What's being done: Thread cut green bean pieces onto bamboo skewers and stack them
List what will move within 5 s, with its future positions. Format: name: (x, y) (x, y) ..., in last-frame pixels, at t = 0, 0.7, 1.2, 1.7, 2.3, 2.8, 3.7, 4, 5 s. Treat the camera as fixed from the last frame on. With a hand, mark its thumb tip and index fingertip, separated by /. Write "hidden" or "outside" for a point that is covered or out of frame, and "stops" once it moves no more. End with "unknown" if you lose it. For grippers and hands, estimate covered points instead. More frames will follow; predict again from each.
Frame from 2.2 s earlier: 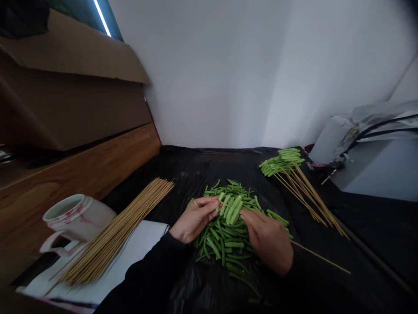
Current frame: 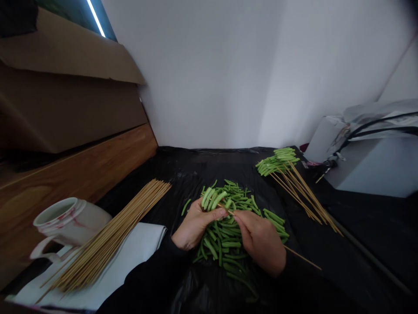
bamboo skewer with green beans: (222, 206) (226, 209) (227, 208) (229, 209) (228, 209) (229, 210) (247, 199) stops
green bean piece: (205, 196) (208, 196) (209, 195) (210, 195) (212, 195) (214, 200) (232, 188) (230, 193) (231, 187)
left hand: (225, 210)/(223, 202) (222, 205)/(222, 204) (218, 201)/(221, 203) (215, 198)/(214, 200) (211, 194)/(215, 194) (214, 197)/(216, 196) (206, 195)/(207, 197) (218, 212)/(217, 212) (215, 203)/(215, 201)
right hand: (240, 219)/(233, 224) (240, 218)/(234, 225) (240, 218)/(233, 224) (240, 218)/(234, 225) (241, 218)/(235, 224) (241, 218)/(235, 226) (253, 205)/(249, 208) (254, 203)/(250, 206) (255, 206)/(248, 203)

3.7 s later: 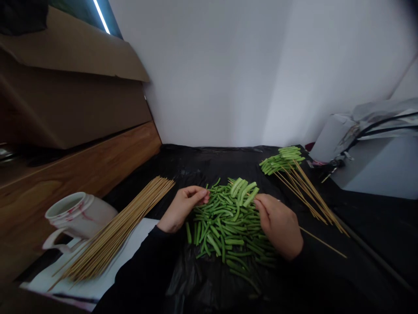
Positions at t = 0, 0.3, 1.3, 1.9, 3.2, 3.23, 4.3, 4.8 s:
bamboo skewer with green beans: (250, 197) (249, 199) (250, 196) (238, 205) (238, 207) (238, 207) (237, 210) (237, 211)
green bean piece: (235, 186) (233, 191) (235, 185) (223, 197) (222, 200) stops
green bean piece: hidden hidden (213, 202) (211, 193) (214, 199) (214, 199) (217, 203) (217, 203)
left hand: (209, 192)/(210, 194) (221, 209)/(220, 209) (218, 200)/(218, 198) (211, 192)/(213, 188) (216, 196)/(218, 195) (217, 197)/(218, 195) (219, 201)/(220, 199) (219, 200)/(220, 199)
right hand: (256, 203)/(252, 205) (257, 201)/(253, 204) (258, 203)/(251, 200) (248, 212)/(243, 218) (248, 214)/(241, 215) (248, 214)/(241, 216) (248, 217)/(240, 221) (247, 216)/(240, 221)

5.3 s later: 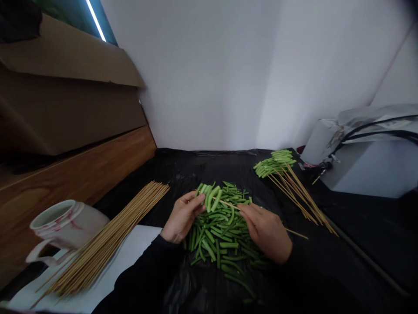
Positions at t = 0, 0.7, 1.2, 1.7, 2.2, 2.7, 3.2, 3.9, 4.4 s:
bamboo skewer with green beans: (219, 201) (293, 163) (304, 170) (303, 179) (304, 184) stops
green bean piece: (199, 190) (280, 136) hidden hidden hidden hidden hidden hidden hidden
left hand: (206, 197)/(204, 197) (206, 195)/(208, 191) (206, 195)/(208, 193) (207, 197)/(209, 194) (207, 197)/(210, 195) (182, 198)/(183, 196) (145, 212)/(145, 212) (150, 205)/(155, 199) (152, 184)/(143, 187)
right hand: (244, 214)/(236, 210) (307, 182)/(303, 179) (310, 189)/(306, 180) (302, 186)/(299, 182) (275, 196)/(272, 196) (265, 201)/(264, 203) stops

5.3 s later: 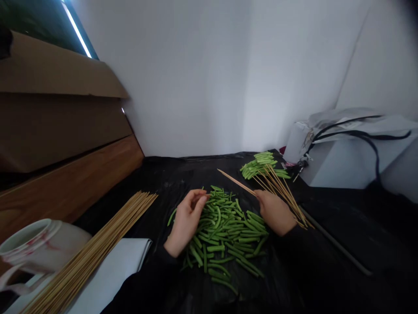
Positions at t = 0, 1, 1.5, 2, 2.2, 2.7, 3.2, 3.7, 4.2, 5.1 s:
bamboo skewer: (255, 194) (236, 212) (241, 210) (239, 209) (236, 213) (236, 216) (236, 216) (237, 216) (238, 220) (238, 220)
pair of bamboo skewers: (256, 195) (253, 206) stops
left hand: (207, 197)/(206, 194) (200, 203)/(201, 203) (206, 224)/(207, 221) (200, 205)/(201, 207) (195, 202)/(200, 203) (196, 203)/(199, 200) (195, 203)/(198, 200) (196, 203)/(199, 200) (198, 205)/(201, 203) (202, 207)/(204, 207)
right hand: (259, 198)/(253, 198) (234, 214)/(226, 207) (237, 212)/(230, 208) (237, 212)/(228, 201) (236, 216)/(225, 208) (233, 219)/(224, 212) (232, 219)/(225, 211) (233, 219)/(225, 212) (233, 221)/(224, 217) (231, 220)/(225, 219)

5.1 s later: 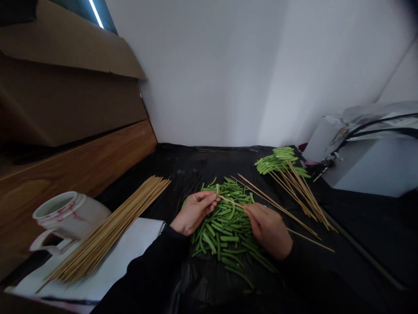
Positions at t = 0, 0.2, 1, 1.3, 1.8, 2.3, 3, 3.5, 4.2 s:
bamboo skewer: (255, 213) (254, 215) (254, 215) (254, 216) (254, 216) (254, 217) (253, 221) (272, 205) (269, 204)
green bean piece: (217, 192) (218, 192) (219, 192) (219, 192) (222, 194) (226, 197) (234, 203) (248, 188) (247, 189)
left hand: (219, 195)/(220, 196) (218, 195)/(220, 196) (220, 196)/(221, 197) (220, 196)/(222, 198) (223, 197)/(224, 200) (228, 201)/(227, 204) (234, 207)/(234, 209) (233, 213)/(234, 215) (229, 208)/(227, 203)
right hand: (248, 212)/(241, 211) (247, 214)/(239, 213) (246, 213)/(241, 217) (246, 213)/(241, 217) (246, 213)/(241, 217) (244, 213)/(240, 218) (240, 214)/(239, 221) (255, 200)/(253, 205) (255, 202)/(250, 204)

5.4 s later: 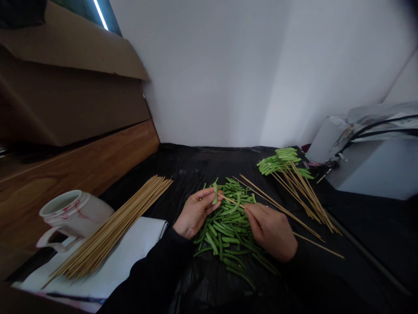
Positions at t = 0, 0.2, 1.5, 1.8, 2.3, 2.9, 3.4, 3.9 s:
green bean piece: (216, 194) (216, 194) (219, 197) (218, 203) (226, 207) (227, 207) (227, 206) (207, 191)
left hand: (217, 194)/(218, 191) (218, 195)/(218, 191) (220, 199)/(220, 194) (220, 200)/(221, 195) (229, 205)/(228, 202) (232, 206)/(231, 202) (230, 204)/(225, 186) (212, 192)/(211, 185)
right hand: (248, 212)/(242, 212) (249, 212)/(242, 211) (251, 214)/(242, 213) (249, 215)/(241, 214) (246, 216)/(242, 221) (245, 216)/(241, 221) (244, 215)/(238, 216) (251, 210)/(245, 211)

